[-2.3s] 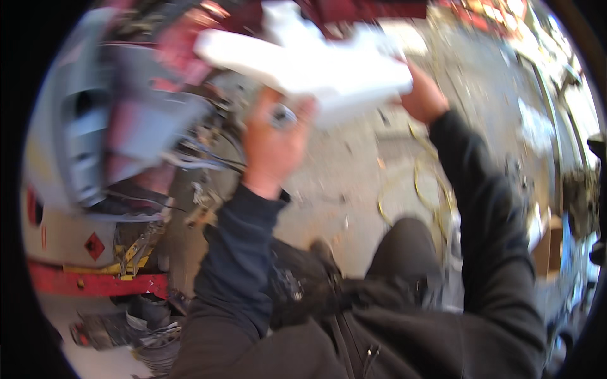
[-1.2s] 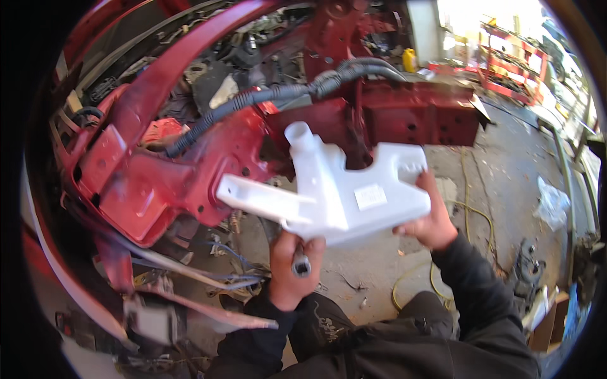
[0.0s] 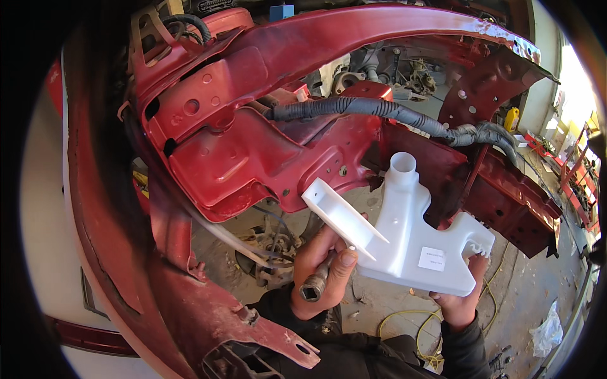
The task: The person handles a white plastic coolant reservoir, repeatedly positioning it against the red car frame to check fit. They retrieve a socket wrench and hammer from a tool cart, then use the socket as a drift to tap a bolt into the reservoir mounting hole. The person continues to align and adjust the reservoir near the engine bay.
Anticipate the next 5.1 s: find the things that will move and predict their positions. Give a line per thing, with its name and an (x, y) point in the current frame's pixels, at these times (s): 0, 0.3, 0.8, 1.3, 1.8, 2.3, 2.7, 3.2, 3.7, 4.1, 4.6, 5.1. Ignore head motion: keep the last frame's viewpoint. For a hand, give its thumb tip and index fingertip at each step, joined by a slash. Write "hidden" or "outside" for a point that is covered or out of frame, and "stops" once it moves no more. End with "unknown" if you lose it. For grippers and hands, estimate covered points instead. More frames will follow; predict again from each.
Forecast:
white plastic coolant reservoir: (413, 244) (413, 242) (414, 243) (427, 251) (428, 270) (415, 243) (412, 241) (410, 239) (406, 239) (410, 240) (411, 237) (403, 231)
metal socket wrench: (316, 282) (318, 284) (308, 258) (327, 269) (323, 291) (304, 244) (298, 245) (297, 237) (290, 240) (296, 238) (301, 236) (287, 222)
left hand: (353, 256)/(342, 212) (353, 249)/(343, 209) (349, 236)/(356, 208) (372, 257)/(379, 222) (372, 291)/(383, 257) (344, 234)/(366, 212) (336, 227)/(357, 204) (330, 219)/(355, 199) (324, 219)/(350, 202) (327, 215)/(355, 207) (325, 208)/(352, 206) (310, 194)/(342, 188)
right hand: (427, 296)/(478, 238) (430, 298)/(475, 237) (436, 297)/(479, 236) (436, 295)/(473, 246) (443, 278)/(461, 250) (429, 299)/(475, 246) (427, 296)/(474, 243) (429, 296)/(476, 237) (424, 298)/(476, 240) (430, 299)/(473, 242) (438, 293)/(474, 257) (429, 300)/(443, 285)

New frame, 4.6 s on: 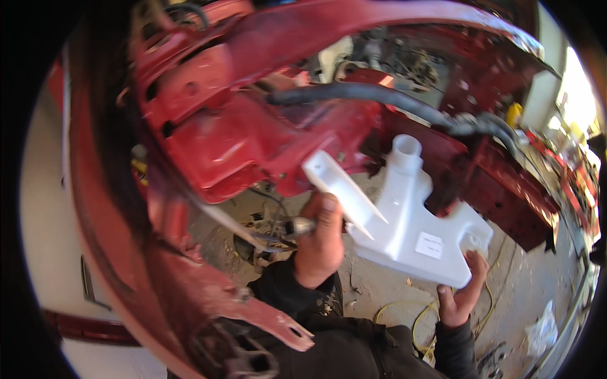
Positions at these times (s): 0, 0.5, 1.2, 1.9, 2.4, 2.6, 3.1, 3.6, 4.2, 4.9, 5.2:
white plastic coolant reservoir: (411, 229) (403, 223) (389, 208) (409, 213) (402, 252) (421, 240) (443, 209) stops
metal socket wrench: (300, 226) (286, 212) (279, 196) (297, 184) (334, 245) (346, 265) (369, 301) (388, 294) (377, 299) stops
left hand: (325, 198)/(351, 196) (309, 183)/(342, 177) (299, 172)/(329, 162) (323, 167)/(345, 156) (379, 174)/(390, 175) (383, 174)/(402, 180) (376, 294)/(381, 289) (390, 296)/(392, 297) (379, 301)/(381, 302) stops
right hand: (436, 287)/(473, 252) (427, 293)/(441, 278) (431, 280)/(473, 239) (529, 206)/(544, 170) (536, 201)/(542, 168) (471, 254)/(490, 210) (457, 256)/(470, 224) (451, 264)/(471, 236) (454, 266)/(474, 226) (448, 263)/(467, 229) (447, 261)/(468, 222)

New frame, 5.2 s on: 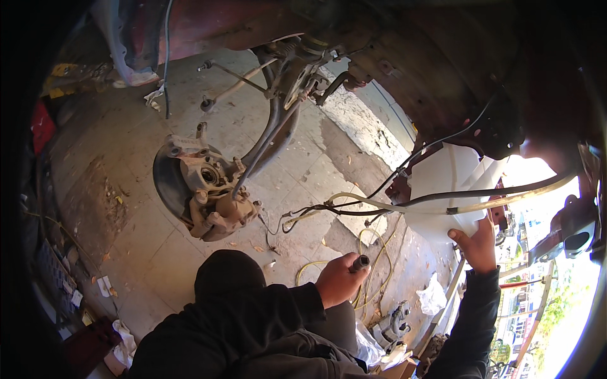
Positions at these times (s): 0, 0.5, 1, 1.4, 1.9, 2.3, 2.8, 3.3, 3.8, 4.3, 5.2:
white plastic coolant reservoir: (451, 189) (451, 189) (439, 216) (454, 192) (463, 195) (468, 199) (467, 196) (458, 199) (450, 204) (469, 194) (463, 198)
metal socket wrench: (359, 264) (353, 264) (331, 262) (271, 266) (306, 237) hidden hidden hidden hidden hidden hidden
left hand: (368, 269)/(360, 270) (364, 266)/(357, 269) (346, 263)/(341, 267) (293, 271)/(289, 282) (330, 238)/(332, 225) (496, 139)/(477, 124) (483, 125)/(468, 93) (447, 146)/(417, 142) (451, 157)/(420, 149) (455, 161)/(429, 160) (459, 157)/(434, 157)
right hand: (451, 233)/(467, 207) (449, 231)/(479, 200) (445, 228)/(468, 205) (443, 223)/(475, 197) (445, 225)/(477, 204) (441, 226)/(474, 201) (439, 229)/(470, 200) (443, 240)/(472, 208) (450, 222)/(440, 229) (469, 197)/(475, 189) (442, 168)/(455, 167)

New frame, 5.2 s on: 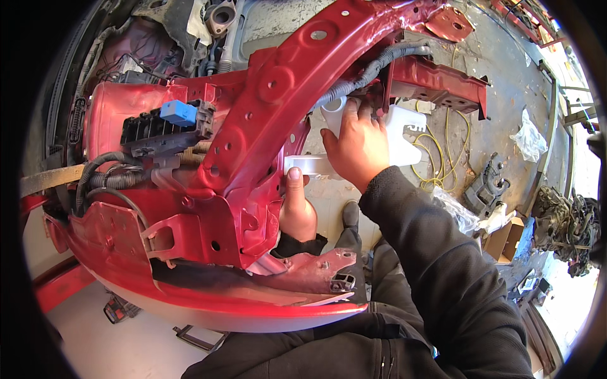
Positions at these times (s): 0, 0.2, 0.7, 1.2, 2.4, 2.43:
right hand: (329, 133)/(357, 101) (329, 131)/(354, 100) (325, 130)/(351, 104) (330, 133)/(352, 104) (328, 179)/(328, 153) (328, 178)/(328, 152)

